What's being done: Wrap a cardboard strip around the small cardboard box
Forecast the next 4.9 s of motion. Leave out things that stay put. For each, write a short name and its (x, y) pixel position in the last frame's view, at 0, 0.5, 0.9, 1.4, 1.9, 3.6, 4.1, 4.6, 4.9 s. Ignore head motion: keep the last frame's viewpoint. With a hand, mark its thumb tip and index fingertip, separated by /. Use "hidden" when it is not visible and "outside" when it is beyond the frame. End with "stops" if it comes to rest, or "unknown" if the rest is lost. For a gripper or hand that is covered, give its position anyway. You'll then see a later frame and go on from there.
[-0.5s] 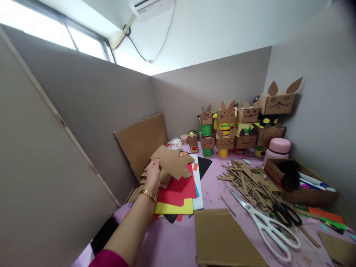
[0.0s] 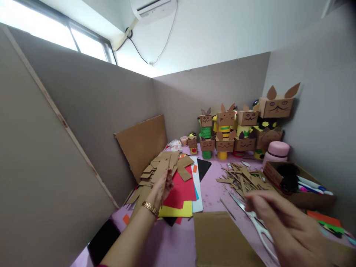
L-shaped cardboard strip: (185, 166) (185, 166) (185, 166) (184, 161) (195, 156) (204, 219) outside outside outside
cardboard piece with printed characters: (168, 171) (175, 196) (165, 173) (171, 201) stops
left hand: (168, 169)/(172, 169) (188, 179)/(195, 184) (162, 161)/(162, 161) (192, 176)/(189, 169) (176, 166)/(177, 166) (177, 240)/(182, 223) outside outside outside
right hand: (252, 210)/(244, 203) (216, 204)/(210, 199) (221, 200)/(215, 197) (220, 201)/(216, 198) (225, 189)/(224, 180) (214, 205)/(209, 207) (243, 246)/(241, 235) (246, 250)/(239, 240) (245, 258)/(231, 241)

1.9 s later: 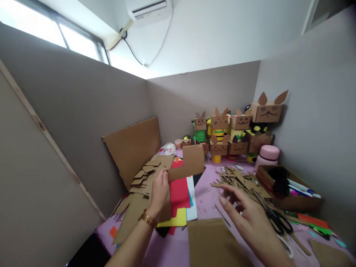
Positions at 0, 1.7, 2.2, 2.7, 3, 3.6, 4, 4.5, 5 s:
small cardboard box: (212, 245) (212, 245) (212, 245) (212, 245) (212, 245) outside outside outside outside
L-shaped cardboard strip: (190, 162) (201, 235) outside outside outside outside (214, 251) (198, 232) (191, 230)
left hand: (170, 171)/(171, 172) (169, 258)/(175, 237) outside outside outside outside/(207, 261) outside/(189, 233) outside/(193, 243) outside/(194, 246)
right hand: (221, 197)/(219, 186) (210, 216)/(205, 218) (240, 259)/(237, 245) (243, 262)/(235, 250) outside/(227, 252) outside/(228, 258) outside/(223, 259) (241, 256)/(223, 242) outside/(235, 232)

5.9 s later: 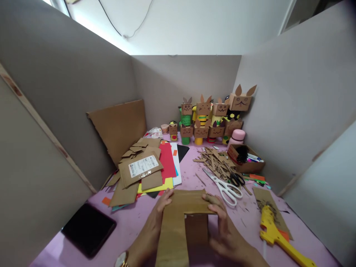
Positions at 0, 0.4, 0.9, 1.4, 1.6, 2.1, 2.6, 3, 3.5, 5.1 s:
small cardboard box: (196, 231) (197, 230) (197, 234) (198, 230) (197, 228) (201, 217) (202, 227) (196, 230) (193, 231) (196, 226)
L-shaped cardboard strip: (179, 211) (184, 210) (182, 214) (179, 201) (179, 201) (179, 201) (180, 217) (177, 210) (175, 210) (181, 195)
left hand: (173, 224)/(173, 202) (172, 220)/(176, 205) (173, 237)/(176, 207) (182, 218)/(179, 230) (182, 216)/(176, 232) (169, 217)/(171, 221) (180, 253)/(180, 219) (177, 258)/(177, 215) (177, 266)/(175, 207) (186, 247)/(185, 211)
right hand: (213, 237)/(207, 209) (215, 229)/(208, 213) (212, 240)/(209, 210) (206, 212)/(203, 213) (206, 212)/(205, 209) (206, 229)/(205, 193) (205, 250)/(202, 206) (197, 256)/(194, 210) (198, 258)/(192, 212) (213, 262)/(201, 206)

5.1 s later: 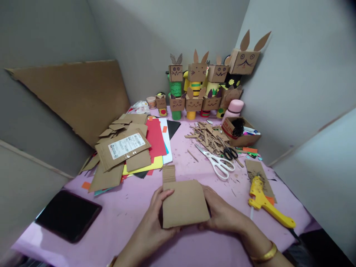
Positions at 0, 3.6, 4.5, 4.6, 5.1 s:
small cardboard box: (185, 204) (187, 212) (178, 214) (177, 215) (200, 194)
L-shaped cardboard strip: (169, 175) (171, 179) (164, 199) (164, 199) (174, 218)
left hand: (175, 224)/(173, 192) (176, 238)/(176, 195) (161, 237)/(165, 216) (161, 237)/(164, 218) (170, 252)/(176, 234)

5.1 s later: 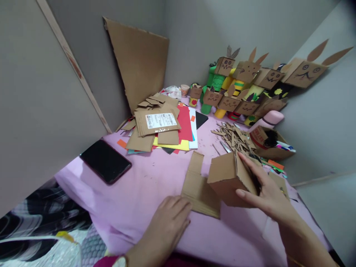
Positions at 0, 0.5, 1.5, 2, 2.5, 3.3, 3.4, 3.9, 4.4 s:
small cardboard box: (233, 179) (243, 177) (227, 185) (208, 190) (203, 191) (203, 192) (203, 192) (204, 190) (208, 188)
L-shaped cardboard strip: (199, 191) (202, 189) (199, 188) (192, 180) (190, 181) (189, 181) (189, 181) (196, 159) (206, 156)
left hand: (188, 218)/(194, 207) (197, 226)/(201, 216) (197, 208)/(200, 171) (188, 209)/(198, 169) (184, 213)/(197, 169) (185, 212)/(197, 169) (184, 211)/(196, 169) (199, 223)/(200, 162) (199, 204)/(209, 166)
right hand: (235, 188)/(240, 155) (243, 185)/(251, 153) (228, 196)/(231, 159) (209, 205)/(206, 167) (204, 205)/(201, 169) (204, 206)/(199, 171) (204, 206)/(199, 171) (203, 207)/(199, 171) (210, 207)/(204, 165)

